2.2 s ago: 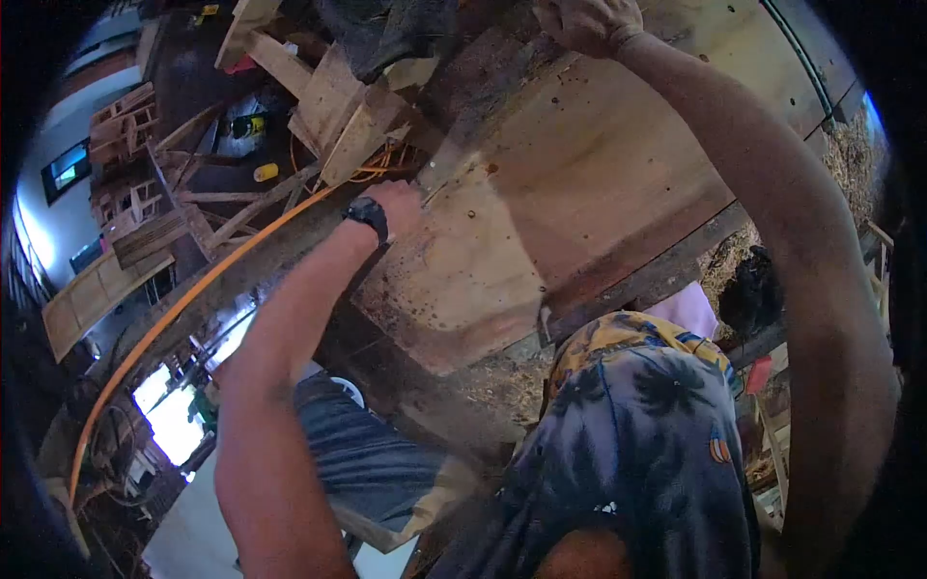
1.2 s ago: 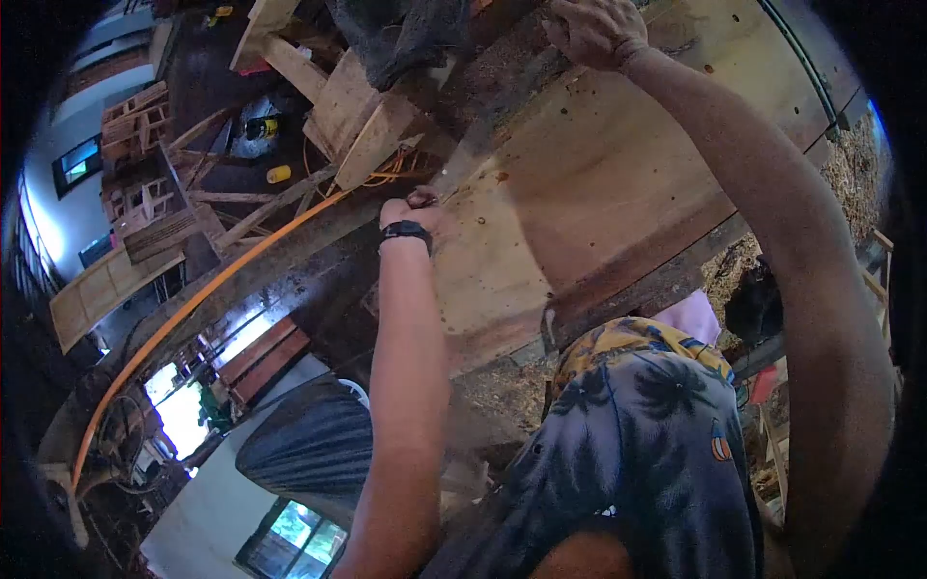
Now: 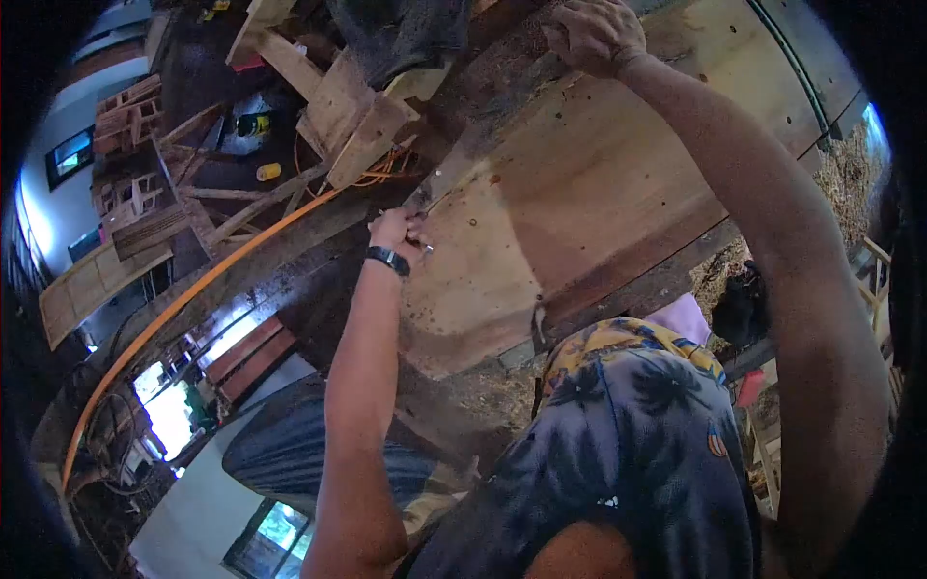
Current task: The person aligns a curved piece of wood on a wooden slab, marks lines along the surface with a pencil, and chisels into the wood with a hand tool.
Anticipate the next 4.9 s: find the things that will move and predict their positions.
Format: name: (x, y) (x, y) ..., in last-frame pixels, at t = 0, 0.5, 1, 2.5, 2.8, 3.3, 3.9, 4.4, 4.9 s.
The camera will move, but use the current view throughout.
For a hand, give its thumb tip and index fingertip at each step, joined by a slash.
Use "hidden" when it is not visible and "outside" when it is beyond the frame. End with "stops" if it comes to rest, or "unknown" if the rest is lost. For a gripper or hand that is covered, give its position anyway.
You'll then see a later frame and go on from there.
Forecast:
small metal hand tool (wrench): (420, 242) (415, 227) (422, 219) (419, 230) (427, 229) (424, 199) (432, 238) (427, 226) (425, 213)

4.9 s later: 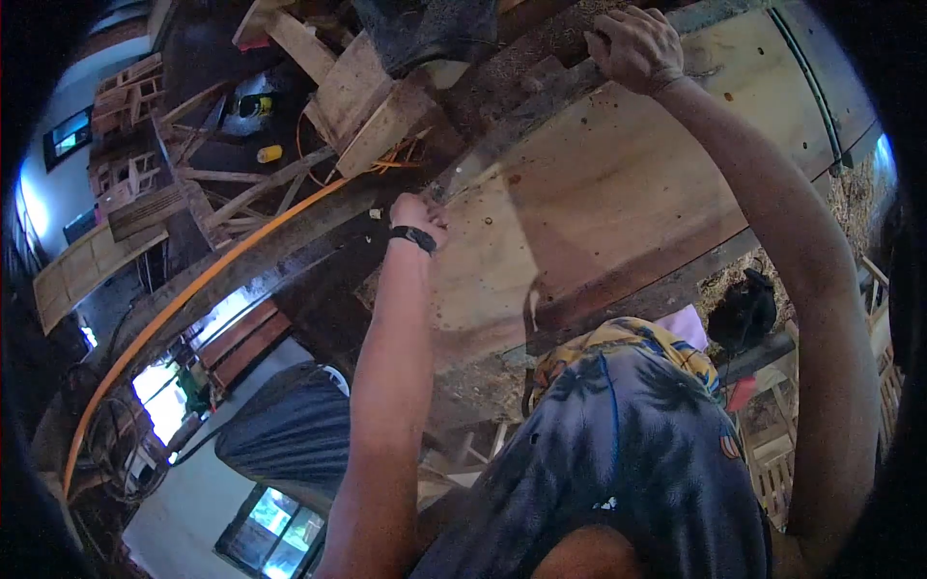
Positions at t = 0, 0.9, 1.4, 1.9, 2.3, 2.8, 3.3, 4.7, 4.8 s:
small metal hand tool (wrench): (437, 207) (440, 237) (440, 217) (439, 195) (440, 187) (407, 206) (444, 215) (437, 188) (436, 192)
left hand: (421, 195)/(424, 200) (422, 207)/(426, 209) (421, 201)/(420, 201) (427, 192)/(430, 200) (438, 214)/(427, 204) (427, 201)/(432, 203) (420, 195)/(420, 198) (429, 192)/(437, 197) (429, 193)/(437, 202)
right hand: (598, 36)/(609, 32) (595, 32)/(600, 20) (595, 30)/(602, 13) (591, 34)/(600, 24) (595, 34)/(602, 23) (596, 33)/(604, 19) (595, 31)/(602, 21) (597, 34)/(612, 32) (596, 34)/(611, 32)

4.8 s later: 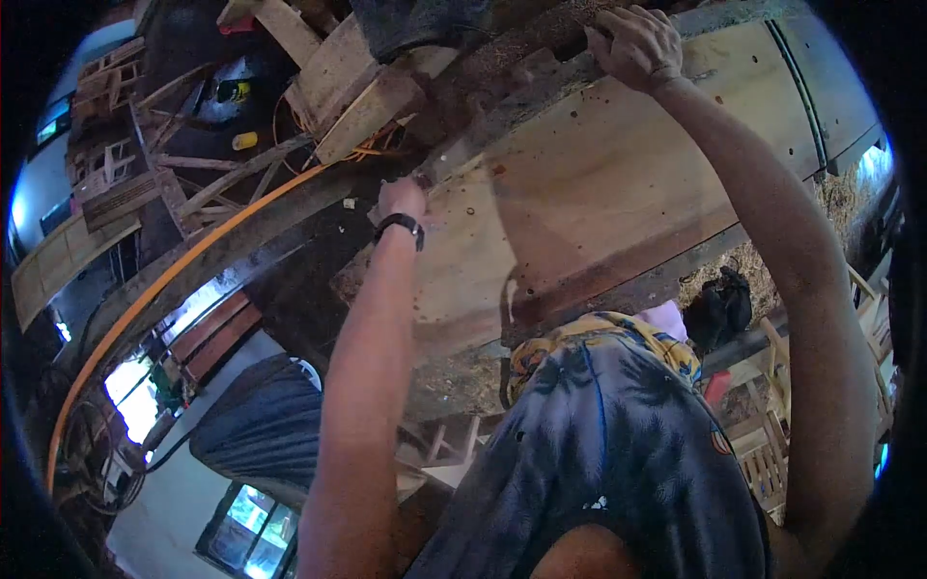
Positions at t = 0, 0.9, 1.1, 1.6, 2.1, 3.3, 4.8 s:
small metal hand tool (wrench): (417, 181) (406, 202) (422, 240) (413, 214) (427, 210) hidden (429, 178)
left hand: (410, 182)/(417, 191) (417, 205)/(411, 207) (434, 238)/(426, 238) (419, 217)/(414, 221) (405, 189)/(413, 190) (429, 171)/(408, 167) (425, 200)/(419, 196)

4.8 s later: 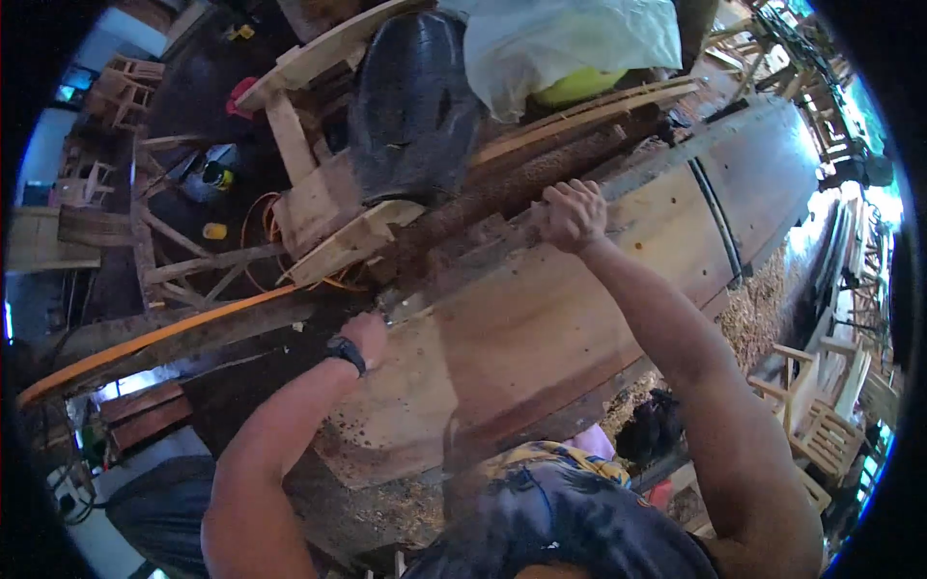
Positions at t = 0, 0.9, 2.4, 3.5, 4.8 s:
small metal hand tool (wrench): (385, 318) (374, 324) (374, 300) (366, 316) (402, 313)
left hand: (380, 338)/(375, 333) (377, 330)/(369, 339) (378, 322)/(375, 310) (390, 332)/(368, 323) (393, 313)/(385, 306)
right hand: (540, 204)/(552, 201) (535, 202)/(546, 195) (457, 265)/(445, 243) (377, 323)/(377, 305) (372, 322)/(373, 313)

